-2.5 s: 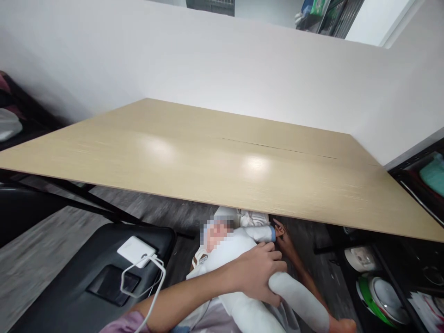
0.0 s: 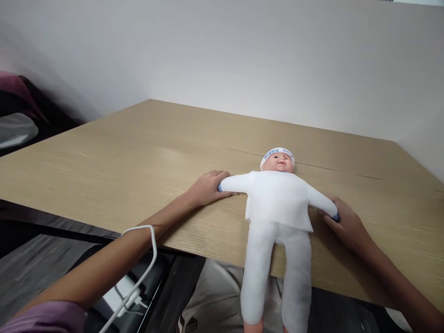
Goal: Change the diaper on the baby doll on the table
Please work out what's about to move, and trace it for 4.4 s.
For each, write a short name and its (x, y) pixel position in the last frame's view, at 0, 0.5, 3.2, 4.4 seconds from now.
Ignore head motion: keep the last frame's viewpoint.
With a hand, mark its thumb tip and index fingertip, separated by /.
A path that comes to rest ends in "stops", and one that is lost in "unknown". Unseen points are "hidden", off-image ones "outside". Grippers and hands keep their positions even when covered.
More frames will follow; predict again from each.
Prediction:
baby doll in white outfit: (279, 217) (275, 164) (281, 159) (281, 159)
white disposable diaper: hidden hidden (271, 324) outside
left hand: (237, 193)/(230, 183) (245, 158)/(239, 147) (278, 298)/(271, 286) outside/(261, 300)
right hand: (320, 211)/(321, 204) (309, 173)/(310, 168) (281, 306)/(274, 292) (296, 307)/(301, 275)

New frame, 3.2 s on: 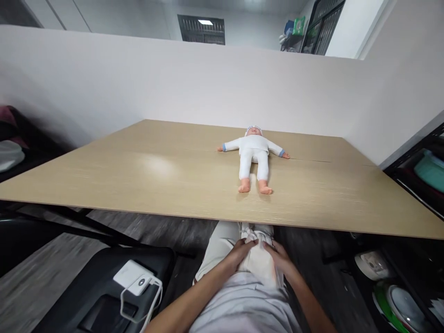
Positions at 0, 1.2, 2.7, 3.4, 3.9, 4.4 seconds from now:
baby doll in white outfit: (254, 150) (254, 150) (250, 145) (242, 132) (243, 133) (250, 143)
white disposable diaper: (258, 257) (261, 245) (254, 209) (251, 184) (249, 169) (249, 167)
left hand: (261, 240)/(258, 241) (254, 246)/(250, 242) (261, 176)/(268, 174) (261, 139)/(267, 132) (261, 143)/(265, 134) (247, 164)/(253, 155)
right hand: (264, 244)/(261, 245) (270, 234)/(272, 218) (247, 220)/(242, 197) unknown

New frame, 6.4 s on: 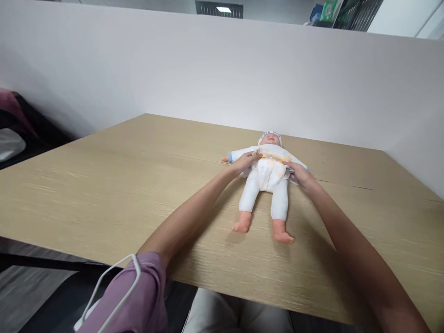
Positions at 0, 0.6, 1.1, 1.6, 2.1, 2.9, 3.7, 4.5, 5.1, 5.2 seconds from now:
white disposable diaper: (269, 173) (270, 195) (270, 199) (271, 198) (270, 195) (267, 198) stops
left hand: (266, 154)/(263, 159) (251, 167)/(251, 167) (296, 189)/(290, 183) (293, 198)/(288, 182) (257, 194)/(269, 178) (235, 191)/(226, 192) (234, 182)/(233, 181) (256, 177)/(254, 171) (254, 178)/(253, 170) (255, 180)/(253, 170)
right hand: (280, 159)/(279, 165) (296, 183)/(298, 187) (297, 197)/(306, 203) (293, 182)/(300, 193) (285, 203)/(281, 185) (249, 182)/(257, 181) (250, 185)/(244, 187) (250, 186)/(259, 186) (256, 176)/(262, 185) (256, 176)/(263, 185)

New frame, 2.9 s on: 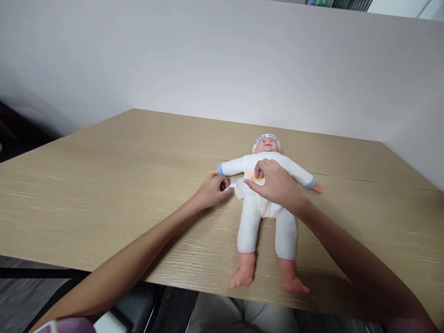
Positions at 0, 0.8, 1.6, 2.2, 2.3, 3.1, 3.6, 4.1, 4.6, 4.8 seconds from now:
left hand: (234, 188)/(225, 190) (233, 180)/(231, 178) (256, 174)/(254, 168) (254, 175)/(252, 167) (255, 177)/(252, 167) (256, 186)/(253, 176) (257, 225)/(253, 221) (264, 214)/(255, 218) (262, 212)/(256, 209) (261, 209)/(249, 199)
right hand: (248, 179)/(257, 179) (250, 182)/(243, 185) (249, 183)/(259, 183) (255, 173)/(262, 182) (255, 173)/(263, 182) (269, 175)/(272, 175) (280, 226)/(281, 225) (272, 220)/(275, 220) (271, 220)/(276, 215) (278, 212)/(288, 207)

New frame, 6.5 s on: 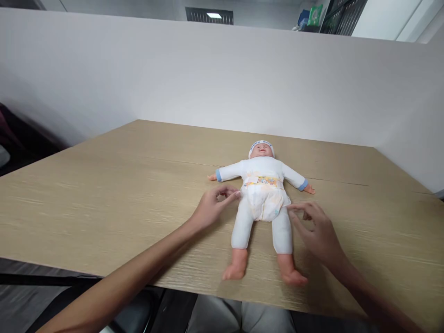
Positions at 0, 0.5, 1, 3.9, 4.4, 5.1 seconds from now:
baby doll in white outfit: (262, 185) (263, 186) outside outside outside outside
white disposable diaper: (264, 197) (264, 195) outside hidden (269, 315) (269, 315)
left hand: (241, 192)/(239, 195) (242, 175)/(236, 168) outside outside outside outside
right hand: (292, 211)/(288, 208) (286, 177)/(286, 175) (326, 282)/(307, 256) unknown

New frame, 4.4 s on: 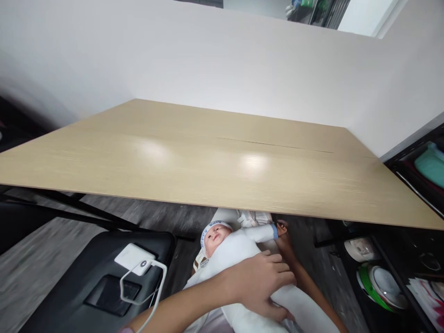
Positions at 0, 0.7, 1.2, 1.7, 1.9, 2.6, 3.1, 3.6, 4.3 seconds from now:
baby doll in white outfit: (241, 266) (238, 266) (239, 277) (255, 269) (264, 232) (261, 207) (256, 169) (257, 146) (255, 140)
left hand: (290, 327)/(289, 294) (290, 325)/(295, 293) (247, 321)/(257, 302) (211, 254)/(205, 228) (226, 217)/(223, 195) (225, 189)/(218, 179) (229, 156)/(223, 152) (230, 138)/(225, 130) (225, 140)/(222, 131)

